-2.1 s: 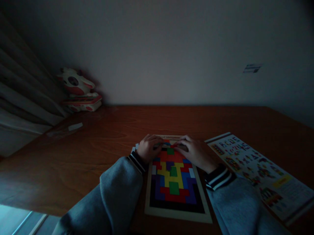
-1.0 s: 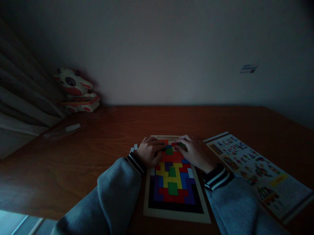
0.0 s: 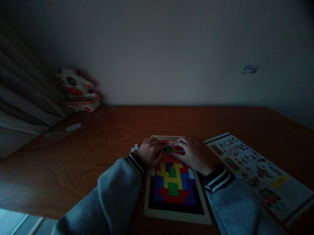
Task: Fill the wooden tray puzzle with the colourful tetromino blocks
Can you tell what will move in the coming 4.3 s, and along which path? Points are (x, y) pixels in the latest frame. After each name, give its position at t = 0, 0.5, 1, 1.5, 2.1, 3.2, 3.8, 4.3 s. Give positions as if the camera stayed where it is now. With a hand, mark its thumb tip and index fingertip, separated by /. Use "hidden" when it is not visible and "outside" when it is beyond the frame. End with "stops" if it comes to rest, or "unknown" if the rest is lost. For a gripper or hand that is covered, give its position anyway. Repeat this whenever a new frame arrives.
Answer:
red tetromino block: (175, 145) (175, 145) (175, 145) (175, 144) (175, 145) (175, 144) (176, 140) (160, 145)
left hand: (163, 152)/(168, 148) (163, 153)/(169, 147) (156, 146)/(162, 140) (159, 157)/(170, 152) (144, 143)/(149, 139) (151, 148)/(154, 143) (157, 148)/(159, 145) (162, 147)/(163, 146)
right hand: (170, 152)/(172, 148) (173, 147)/(174, 146) (177, 145)/(176, 143) (177, 146)/(176, 143) (177, 146)/(176, 144) (176, 146)/(176, 144) (177, 142)/(175, 138) (168, 146)/(165, 145)

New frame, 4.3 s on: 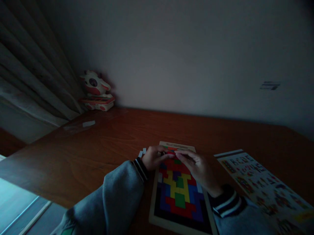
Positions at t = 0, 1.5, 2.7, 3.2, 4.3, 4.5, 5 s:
red tetromino block: (170, 153) (164, 142) (166, 145) (164, 142) (168, 146) (166, 144) (169, 148)
blue tetromino block: hidden (160, 137) hidden (165, 148) (174, 149) (173, 158) (173, 152)
orange tetromino block: hidden (171, 150) (200, 139) (177, 152) hidden hidden hidden
left hand: (173, 155)/(172, 154) (163, 141)/(164, 143) (164, 143)/(165, 144) (162, 140)/(162, 144) (166, 144)/(168, 144) (164, 142)/(162, 140) (163, 146)/(163, 147)
right hand: (179, 155)/(175, 153) (178, 157)/(172, 150) (201, 143)/(202, 138) (182, 155)/(177, 148) (180, 154)/(178, 155) (176, 163)/(175, 164) (179, 156)/(178, 158)

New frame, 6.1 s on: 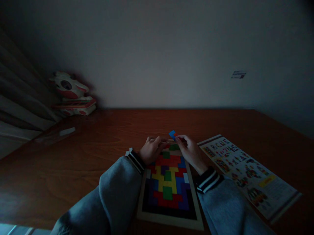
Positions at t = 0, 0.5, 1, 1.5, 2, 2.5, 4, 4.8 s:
blue tetromino block: (172, 134) (167, 139) (160, 144) (152, 145) (145, 143) hidden hidden hidden
green square block: (166, 155) (166, 155) (166, 155) (166, 154) (167, 153) (172, 147) stops
left hand: (166, 145)/(168, 144) (157, 143)/(161, 141) (156, 141)/(159, 140) (151, 140)/(153, 139) (147, 136)/(146, 137) (161, 153)/(164, 151) (162, 159)/(162, 158) (161, 158)/(164, 159)
right hand: (176, 138)/(175, 139) (172, 141)/(171, 142) (164, 148)/(163, 147) (163, 150)/(163, 137) (164, 156)/(166, 152) (177, 140)/(175, 139) (176, 146)/(179, 150) (177, 148)/(180, 147)

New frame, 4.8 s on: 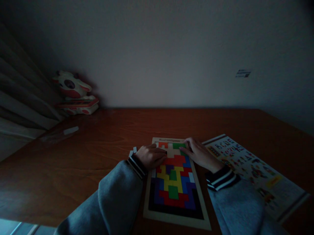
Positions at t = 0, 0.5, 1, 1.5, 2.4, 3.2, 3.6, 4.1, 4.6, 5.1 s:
blue tetromino block: hidden hidden (147, 145) (151, 142) (161, 148) (159, 143) (161, 141) (164, 143) (157, 139) (157, 146)
orange tetromino block: (163, 145) (163, 145) (162, 146) (168, 141) hidden (165, 164) stops
left hand: (166, 157)/(168, 158) (153, 135)/(155, 137) (148, 138)/(149, 133) (154, 136)/(154, 138) (163, 143)/(162, 143) (159, 139)/(157, 140) (161, 143)/(160, 140) (163, 148)/(162, 141) (156, 143)/(157, 139) (159, 146)/(158, 142)
right hand: (182, 147)/(185, 146) (176, 144)/(176, 142) (167, 149)/(164, 148) (172, 142)/(170, 144) (164, 149)/(164, 150) (164, 149)/(163, 144) (166, 146)/(163, 145) (169, 142)/(166, 141) (171, 140)/(168, 139) (171, 140)/(169, 140)

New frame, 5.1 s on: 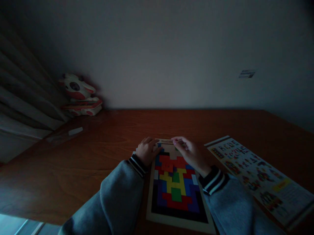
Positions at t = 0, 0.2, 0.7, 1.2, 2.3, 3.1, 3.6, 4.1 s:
red tetromino block: hidden hidden (153, 149) (162, 151) stops
left hand: (161, 147)/(160, 143) (161, 151)/(164, 149) (155, 135)/(162, 135) (159, 137)/(168, 136) (157, 151)/(162, 148) (143, 147)/(144, 146) (136, 157)/(139, 150) (145, 157)/(147, 151)
right hand: (174, 141)/(171, 141) (174, 141)/(171, 141) (170, 146)/(168, 145) (166, 150)/(166, 149) (166, 151)/(166, 150) (169, 152)/(166, 151) (169, 177)/(167, 166) (175, 155)/(174, 149)

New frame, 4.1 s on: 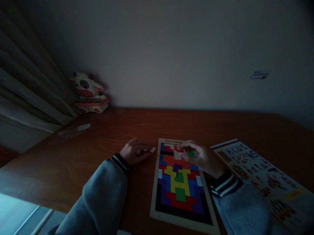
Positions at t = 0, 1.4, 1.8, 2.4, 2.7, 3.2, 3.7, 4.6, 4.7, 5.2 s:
red tetromino block: (168, 149) (168, 149) (168, 149) (168, 149) (168, 149) (167, 147) (179, 144) (162, 138) (163, 140) (164, 141)
yellow tetromino block: hidden (169, 150) (164, 143) (160, 141) (161, 141) hidden hidden (166, 144) (168, 145) (167, 146)
left hand: (150, 155)/(152, 149) (168, 153)/(167, 147) (164, 146)/(161, 141) (160, 142)/(159, 138) (160, 141)/(159, 141) (160, 142)/(159, 143) (160, 142)/(159, 142) (164, 142)/(164, 143) (165, 143)/(164, 144) (166, 145)/(165, 146)
right hand: (181, 155)/(179, 149) (175, 173)/(174, 163) (174, 163)/(173, 163) (172, 165)/(171, 168) (172, 151)/(170, 147) (168, 150)/(168, 146) (178, 145)/(178, 144) (181, 159)/(181, 157) (181, 158)/(180, 159) (181, 159)/(178, 159)

